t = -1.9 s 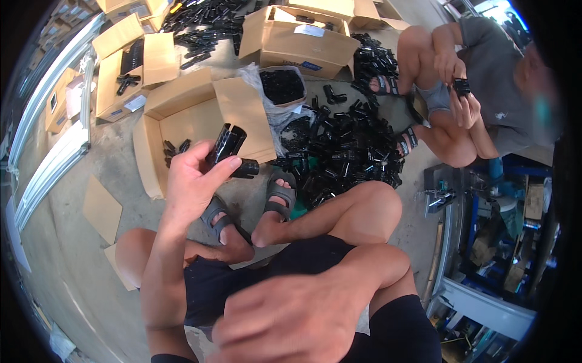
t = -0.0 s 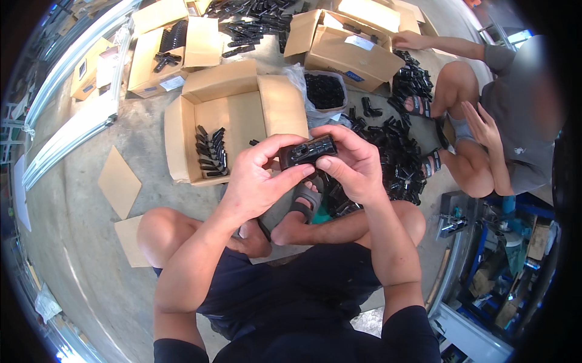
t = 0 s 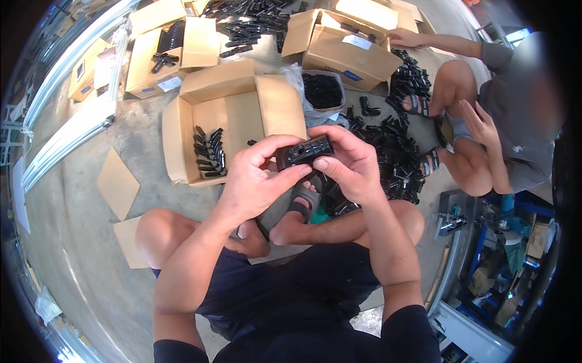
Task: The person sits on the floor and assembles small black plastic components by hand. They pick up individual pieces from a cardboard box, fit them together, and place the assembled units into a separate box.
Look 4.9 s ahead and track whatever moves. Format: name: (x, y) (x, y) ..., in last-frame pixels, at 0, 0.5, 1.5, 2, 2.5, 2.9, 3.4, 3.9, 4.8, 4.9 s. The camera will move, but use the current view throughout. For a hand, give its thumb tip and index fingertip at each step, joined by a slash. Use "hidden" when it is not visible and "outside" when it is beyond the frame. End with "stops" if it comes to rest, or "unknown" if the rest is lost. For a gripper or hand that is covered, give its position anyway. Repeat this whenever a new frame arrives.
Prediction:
black L-shaped pipe connector: (305, 152) (253, 104) (259, 114) (277, 125) (278, 137) (287, 131) (293, 127) (292, 123) (263, 114) (267, 113)
left hand: (306, 170)/(302, 143) (260, 117)/(247, 98) (260, 124)/(252, 102) (277, 141)/(270, 117) (283, 144)/(276, 121) (292, 143)/(285, 118) (292, 141)/(285, 116) (291, 138)/(286, 110) (249, 103)/(251, 95) (249, 104)/(250, 95)
right hand: (318, 161)/(312, 131) (338, 92)/(341, 92) (314, 84)/(315, 75) (290, 137)/(285, 123) (301, 131)/(294, 116) (309, 130)/(306, 114) (313, 126)/(311, 95) (307, 126)/(300, 103) (325, 142)/(325, 144) (321, 144)/(321, 143)

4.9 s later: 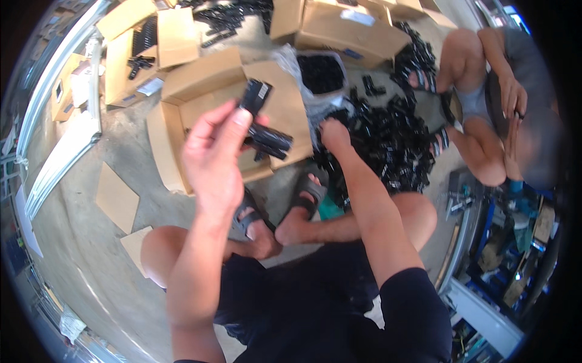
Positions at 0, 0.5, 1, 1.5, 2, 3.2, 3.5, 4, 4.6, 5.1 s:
black L-shaped pipe connector: (260, 123) (257, 121) (263, 126) (266, 123) (253, 116) (272, 122) (275, 120) (274, 119) (277, 122) (282, 121)
left hand: (236, 116)/(236, 102) (246, 115)/(243, 102) (252, 120)/(249, 108) (257, 117)/(255, 107) (242, 110)/(241, 100) (253, 122)/(248, 106) (257, 120)/(251, 105) (260, 122)/(254, 106) (264, 125)/(259, 108) (270, 124)/(262, 108)
right hand: (324, 130)/(323, 129) (323, 132)/(321, 129) (323, 129)/(320, 126) (323, 130)/(323, 128) (322, 131)/(322, 129) (285, 119)/(282, 117) (286, 120)/(281, 117) (285, 120)/(282, 124) (289, 129)/(291, 121) (294, 126)/(296, 122)

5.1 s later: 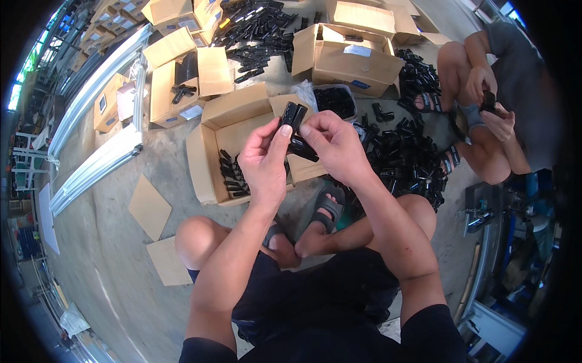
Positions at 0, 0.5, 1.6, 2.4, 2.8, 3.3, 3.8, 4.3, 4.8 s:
black L-shaped pipe connector: (295, 130) (297, 130) (301, 130) (285, 136) (315, 134) (314, 147) (286, 123) (267, 115) (268, 118)
left hand: (286, 130)/(281, 120) (288, 129)/(284, 119) (291, 130)/(286, 119) (272, 121)/(278, 126) (299, 138)/(293, 116) (306, 162)/(305, 135) (290, 138)/(280, 119) (271, 126)/(258, 110) (272, 130)/(259, 113)
right hand: (304, 133)/(306, 132) (304, 132)/(307, 131) (307, 133)/(309, 131) (301, 168)/(283, 139) (315, 151)/(312, 121) (317, 160)/(311, 130) (352, 99)/(350, 99) (334, 115)/(336, 113) (335, 112)/(333, 109)

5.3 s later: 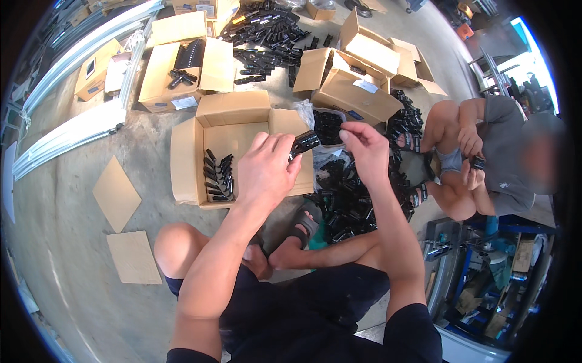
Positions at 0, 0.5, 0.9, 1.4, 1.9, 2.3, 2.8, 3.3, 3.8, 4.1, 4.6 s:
black L-shaped pipe connector: (305, 143) (318, 155) (317, 154) (315, 160) (315, 163) (313, 154) (323, 155) (325, 161) (322, 156) (304, 142) (298, 144)
left hand: (295, 159)/(292, 141) (306, 172)/(306, 153) (307, 170)/(309, 153) (305, 173)/(310, 158) (309, 172)/(310, 160) (315, 166)/(309, 154) (324, 166)/(317, 144) (324, 167)/(321, 151) (315, 156)/(309, 142) (300, 142)/(293, 129) (292, 144)/(286, 132)
right hand: (342, 136)/(342, 128) (325, 166)/(327, 158) (326, 169)/(321, 157) (325, 173)/(324, 164) (325, 170)/(323, 162) (328, 162)/(323, 141) (328, 158)/(325, 145) (328, 161)/(324, 150) (334, 159)/(334, 162) (323, 179)/(323, 178) (318, 178)/(317, 179)

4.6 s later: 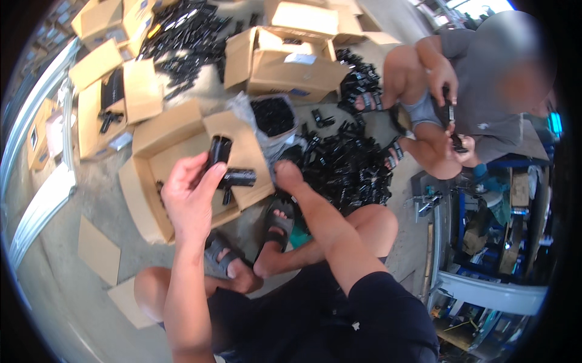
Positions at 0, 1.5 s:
black L-shaped pipe connector: (225, 164) (215, 185)
left hand: (216, 168)/(207, 156) (206, 192)/(195, 176)
right hand: (278, 170)/(277, 170) (232, 186)/(229, 178)

